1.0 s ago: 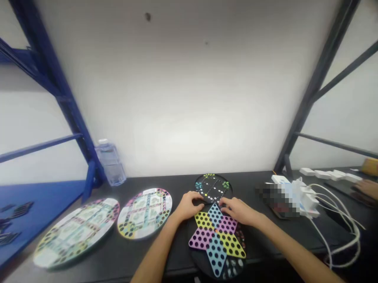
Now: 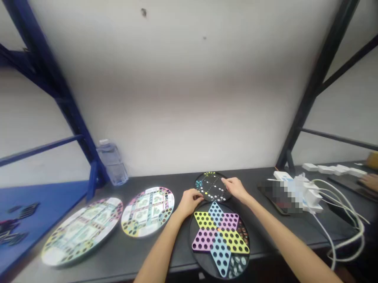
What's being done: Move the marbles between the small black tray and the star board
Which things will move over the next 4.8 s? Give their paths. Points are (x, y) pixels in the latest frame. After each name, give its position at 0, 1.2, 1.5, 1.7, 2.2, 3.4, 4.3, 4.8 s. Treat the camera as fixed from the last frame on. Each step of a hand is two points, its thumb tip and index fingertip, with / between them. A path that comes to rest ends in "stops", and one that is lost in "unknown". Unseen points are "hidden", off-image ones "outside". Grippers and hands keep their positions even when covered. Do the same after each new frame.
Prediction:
right hand: (222, 179)/(229, 189) (214, 186)/(215, 193) (216, 184)/(215, 190) (219, 184)/(217, 189) (227, 195)/(223, 194) (220, 193)/(218, 194) (225, 194)/(221, 182) (225, 199)/(219, 192)

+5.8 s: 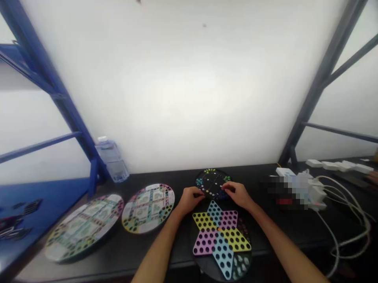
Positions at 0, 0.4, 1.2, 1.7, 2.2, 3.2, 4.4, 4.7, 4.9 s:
star-shaped Chinese checkers board: (220, 232) (220, 232) (220, 232) (220, 232) (220, 232) (221, 232) (220, 224) stops
right hand: (226, 190)/(222, 189) (223, 191)/(218, 191) (219, 189)/(217, 187) (225, 185)/(224, 184) (230, 187)/(227, 186) (245, 220)/(245, 221) (233, 198)/(230, 199) (234, 200)/(230, 201) (231, 202)/(228, 204)

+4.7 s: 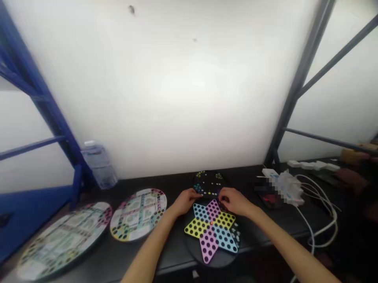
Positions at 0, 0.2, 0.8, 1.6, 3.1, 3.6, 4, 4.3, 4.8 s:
left hand: (197, 198)/(204, 197) (198, 197)/(202, 196) (199, 203)/(199, 203) stops

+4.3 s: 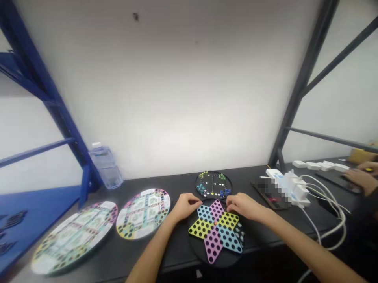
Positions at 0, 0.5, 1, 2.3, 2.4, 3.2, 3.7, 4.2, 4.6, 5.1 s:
right hand: (228, 207)/(229, 209) (231, 211)/(229, 212) (229, 208)/(230, 208) (227, 210)/(224, 210) (227, 205)/(226, 204) (224, 204)/(222, 203) (226, 208)/(225, 207) (235, 182)/(237, 191) (228, 206)/(231, 209) (233, 211)/(232, 213)

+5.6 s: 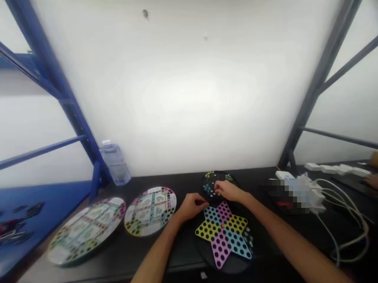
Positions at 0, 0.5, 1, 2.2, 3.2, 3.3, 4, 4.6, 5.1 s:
left hand: (209, 204)/(208, 204) (209, 204)/(208, 205) (209, 205)/(208, 205) (209, 205)/(208, 205) (210, 194)/(210, 192) (213, 184)/(214, 184) (217, 184)/(219, 181) (219, 192)/(223, 186) (214, 190)/(218, 184)
right hand: (217, 191)/(217, 191) (215, 191)/(217, 192) (215, 180)/(218, 186) (218, 195)/(218, 191) (227, 180)/(230, 182) (229, 181)/(230, 181) (223, 184)/(227, 183) (224, 191)/(223, 187) (222, 194)/(220, 191)

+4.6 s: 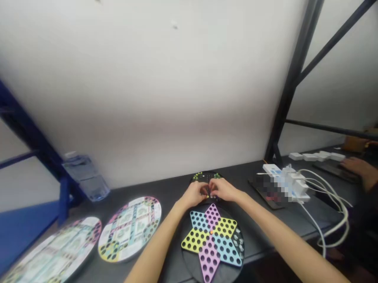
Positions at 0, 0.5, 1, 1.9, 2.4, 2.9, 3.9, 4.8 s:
left hand: (207, 197)/(211, 190) (201, 196)/(204, 189) (196, 200)/(199, 196) (199, 198)/(202, 197) (197, 199)/(201, 198) (196, 200)/(201, 200) (201, 197)/(204, 196) (201, 195)/(203, 194)
right hand: (212, 195)/(210, 191) (210, 198)/(208, 196) (210, 199)/(210, 195) (215, 187)/(213, 181) (210, 184)/(213, 186) (201, 195)/(211, 193) (211, 184)/(210, 186) (206, 188)/(210, 190)

